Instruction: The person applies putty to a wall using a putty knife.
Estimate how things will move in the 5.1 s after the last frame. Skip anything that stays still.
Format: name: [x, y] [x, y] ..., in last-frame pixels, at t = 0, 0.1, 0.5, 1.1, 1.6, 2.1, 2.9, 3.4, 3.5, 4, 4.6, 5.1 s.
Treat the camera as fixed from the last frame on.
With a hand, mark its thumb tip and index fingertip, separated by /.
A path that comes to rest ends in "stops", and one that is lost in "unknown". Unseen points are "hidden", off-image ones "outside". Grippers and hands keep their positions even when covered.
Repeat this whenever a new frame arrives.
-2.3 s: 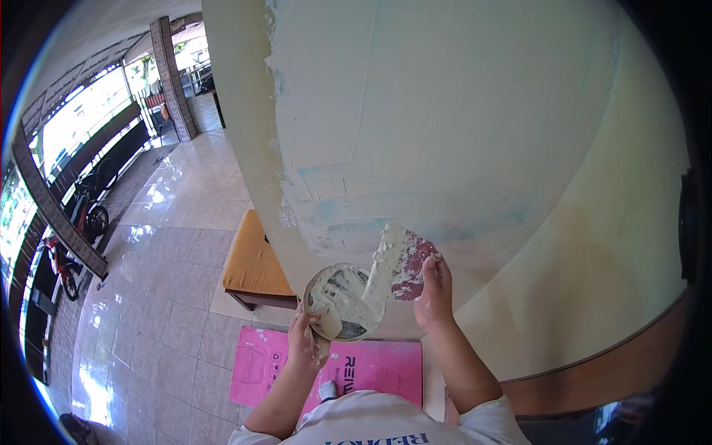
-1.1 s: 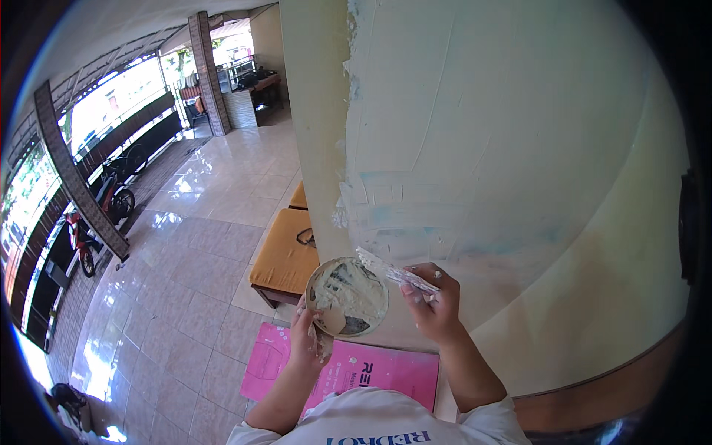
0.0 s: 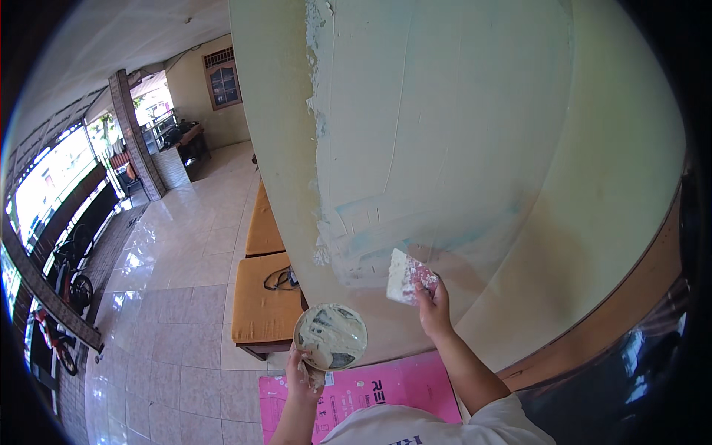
red plastic putty knife: [409, 279] [411, 256] [395, 226] [418, 224] [402, 257] [399, 215] [418, 221] [412, 280] [419, 278] [421, 291] [406, 283] [383, 256]
left hand: [297, 344]/[307, 330] [295, 344]/[305, 331] [295, 351]/[303, 340] [297, 353]/[309, 341] [297, 351]/[308, 338] [296, 354]/[306, 341] [297, 355]/[307, 343] [305, 350]/[313, 339] [303, 350]/[311, 338] [301, 352]/[312, 339] [302, 356]/[312, 344] [304, 363]/[312, 349]
right hand: [420, 283]/[418, 275] [418, 271]/[414, 256] [394, 243]/[385, 228] [424, 246]/[416, 226] [401, 271]/[395, 259] [402, 235]/[394, 220] [419, 243]/[414, 221] [420, 294]/[414, 279] [426, 291]/[424, 277] [438, 284]/[435, 269] [414, 281]/[418, 281] [401, 254]/[398, 264]

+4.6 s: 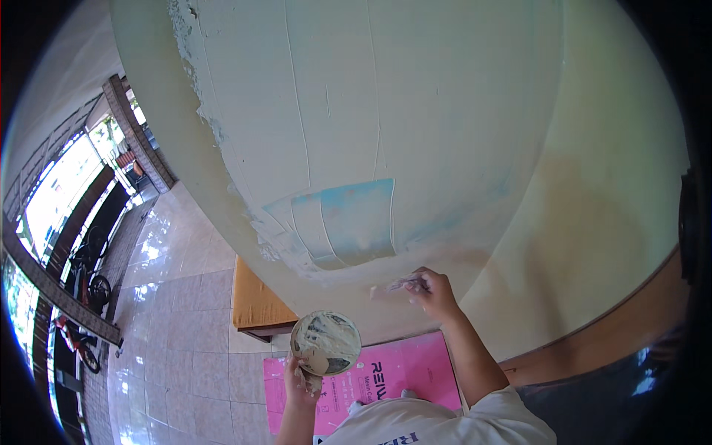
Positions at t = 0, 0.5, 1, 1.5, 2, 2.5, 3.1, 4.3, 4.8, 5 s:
red plastic putty knife: [398, 286] [372, 259] [380, 263] [365, 247] [398, 261] [409, 261] [404, 274] [409, 253] [437, 224] [389, 250]
right hand: [406, 285]/[411, 284] [391, 259]/[389, 268] [399, 269]/[391, 261] [373, 255]/[387, 248] [404, 269]/[410, 259] [415, 272]/[416, 265] [411, 282]/[412, 275] [403, 256]/[432, 244] [435, 225]/[462, 219] [394, 253]/[420, 243]

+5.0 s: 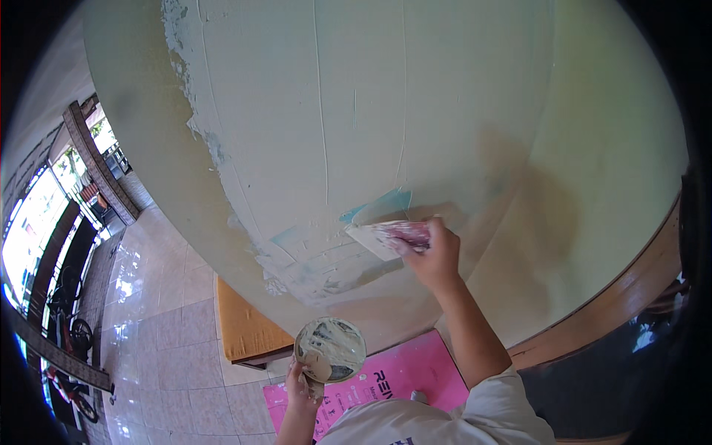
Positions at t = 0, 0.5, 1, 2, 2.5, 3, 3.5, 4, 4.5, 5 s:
red plastic putty knife: [388, 237] [397, 222] [390, 220] [370, 224] [395, 202] [379, 254] [374, 209] [371, 259] [386, 270] [388, 280]
left hand: [297, 357]/[306, 346] [296, 360]/[304, 347] [293, 361]/[304, 348] [303, 370]/[310, 356] [296, 366]/[302, 352] [289, 367]/[301, 353] [291, 364]/[301, 351] stops
right hand: [395, 239]/[418, 224] [401, 224]/[421, 216] [390, 219]/[411, 207] [379, 231]/[382, 227] [405, 215]/[401, 196] [384, 276]/[367, 258] [383, 234]/[367, 215] [375, 279]/[363, 264] [391, 280]/[388, 268] [396, 284]/[391, 272]

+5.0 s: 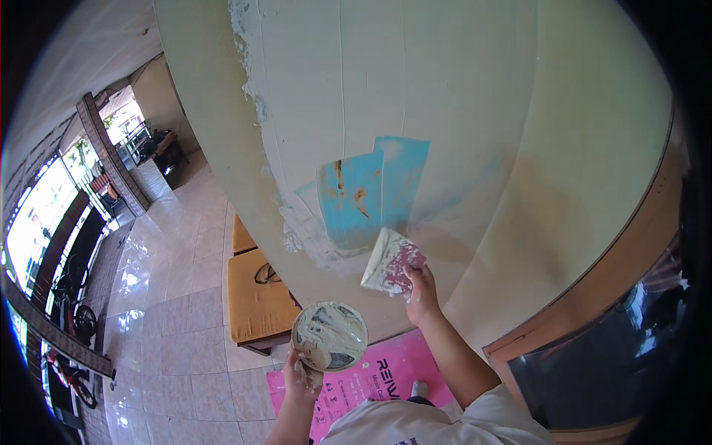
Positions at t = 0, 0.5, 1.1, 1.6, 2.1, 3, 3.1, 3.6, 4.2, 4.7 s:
red plastic putty knife: [394, 264] [367, 193] [391, 248] [394, 229] [389, 262] [382, 267] [378, 263] [391, 133] [357, 186] [337, 257]
right hand: [402, 267]/[397, 256] [372, 212]/[359, 198] [402, 267]/[387, 255] [396, 245]/[386, 228] [400, 279]/[395, 261] [406, 260]/[402, 252] [404, 258]/[401, 250] [425, 134]/[425, 126] [388, 175]/[389, 172] [364, 238]/[352, 230]

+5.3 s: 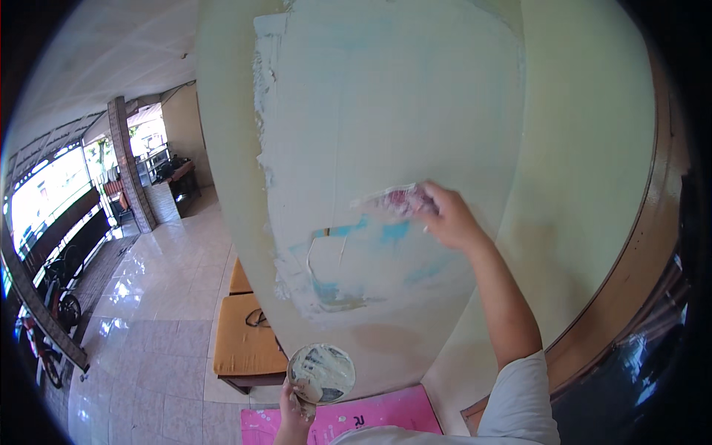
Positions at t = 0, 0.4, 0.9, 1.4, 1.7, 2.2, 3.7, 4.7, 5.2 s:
red plastic putty knife: [397, 201] [360, 309] [401, 209] [385, 217] [386, 280] [438, 257] [439, 293] [350, 326] [336, 338]
right hand: [415, 211]/[417, 202] [371, 303]/[365, 297] [415, 220]/[420, 207] [406, 221]/[409, 212] [403, 277]/[404, 265] [442, 268]/[444, 258] [443, 307]/[444, 304] [369, 334]/[363, 334] [356, 330]/[344, 325]

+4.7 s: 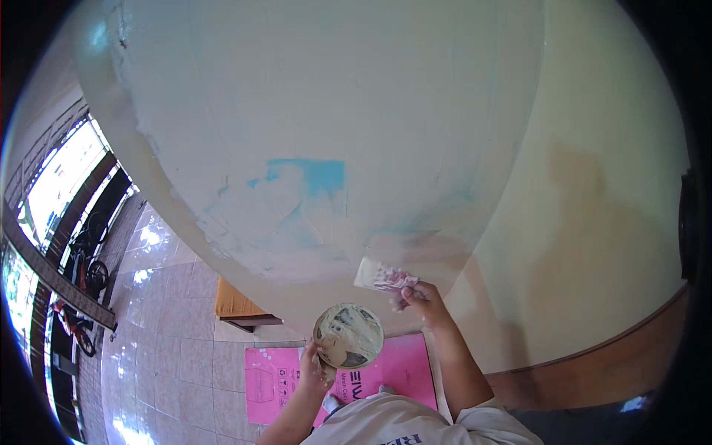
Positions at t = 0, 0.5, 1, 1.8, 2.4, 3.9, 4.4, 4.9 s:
red plastic putty knife: [386, 277] [370, 292] [413, 172] [483, 134] [475, 128] [465, 154] [458, 221] [415, 294]
right hand: [407, 289]/[401, 287] [393, 284]/[379, 275] [441, 171]/[435, 158] [505, 135]/[511, 121] [498, 132]/[500, 122] [480, 158]/[486, 152] [477, 217]/[476, 202] [434, 279]/[432, 265]

